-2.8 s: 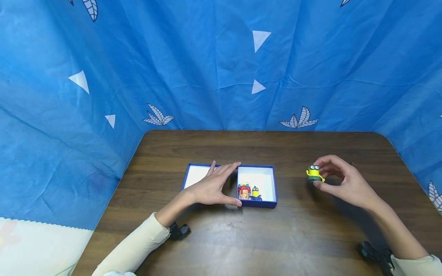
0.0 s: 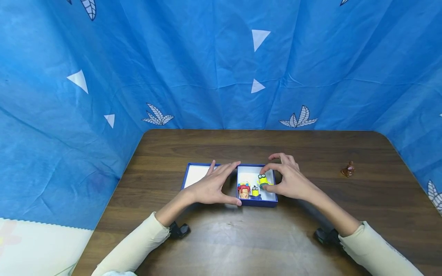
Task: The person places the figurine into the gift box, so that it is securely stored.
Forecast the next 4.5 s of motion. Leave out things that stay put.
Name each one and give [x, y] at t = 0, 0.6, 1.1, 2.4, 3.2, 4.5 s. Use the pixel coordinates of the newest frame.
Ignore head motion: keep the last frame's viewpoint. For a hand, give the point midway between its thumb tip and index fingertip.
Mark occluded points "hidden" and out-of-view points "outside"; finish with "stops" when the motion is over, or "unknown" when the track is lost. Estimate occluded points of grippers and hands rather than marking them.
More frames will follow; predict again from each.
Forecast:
yellow minion figurine with green base: [263, 182] [263, 185] [263, 186] [264, 194] stops
right hand: [263, 183] [262, 186] [263, 187] [265, 187] [299, 170] [349, 168]

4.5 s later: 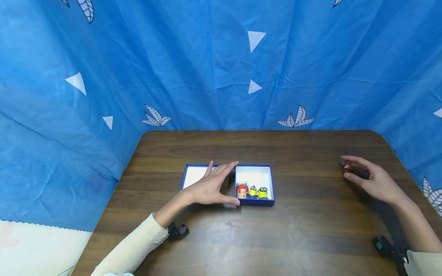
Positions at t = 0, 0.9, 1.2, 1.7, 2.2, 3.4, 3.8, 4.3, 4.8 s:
small brown monkey figurine: [345, 167] [345, 169] [353, 164] [351, 162] [350, 163] [341, 162] [329, 165] [314, 168] [298, 167]
right hand: [346, 166] [347, 168] [352, 163] [351, 161] [352, 164] [342, 163] [330, 167] [314, 171] [299, 169]

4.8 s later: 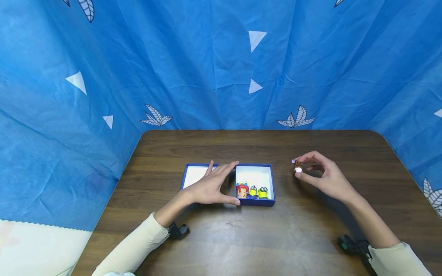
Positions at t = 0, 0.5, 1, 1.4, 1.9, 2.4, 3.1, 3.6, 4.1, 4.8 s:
small brown monkey figurine: [298, 167] [281, 167] [268, 170] [259, 174] [255, 178] [257, 180] hidden hidden hidden hidden
right hand: [299, 169] [280, 168] [268, 172] [258, 177] [254, 181] [256, 182] [231, 173] [211, 181] [211, 180] [216, 171]

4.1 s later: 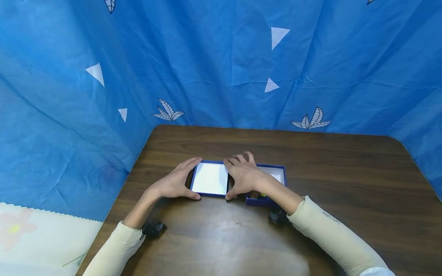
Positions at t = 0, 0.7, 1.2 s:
blue gift box lid with white interior: [209, 179] [212, 171] [227, 169]
left hand: [201, 178] [201, 170] [213, 166]
right hand: [223, 179] [230, 170] [246, 167]

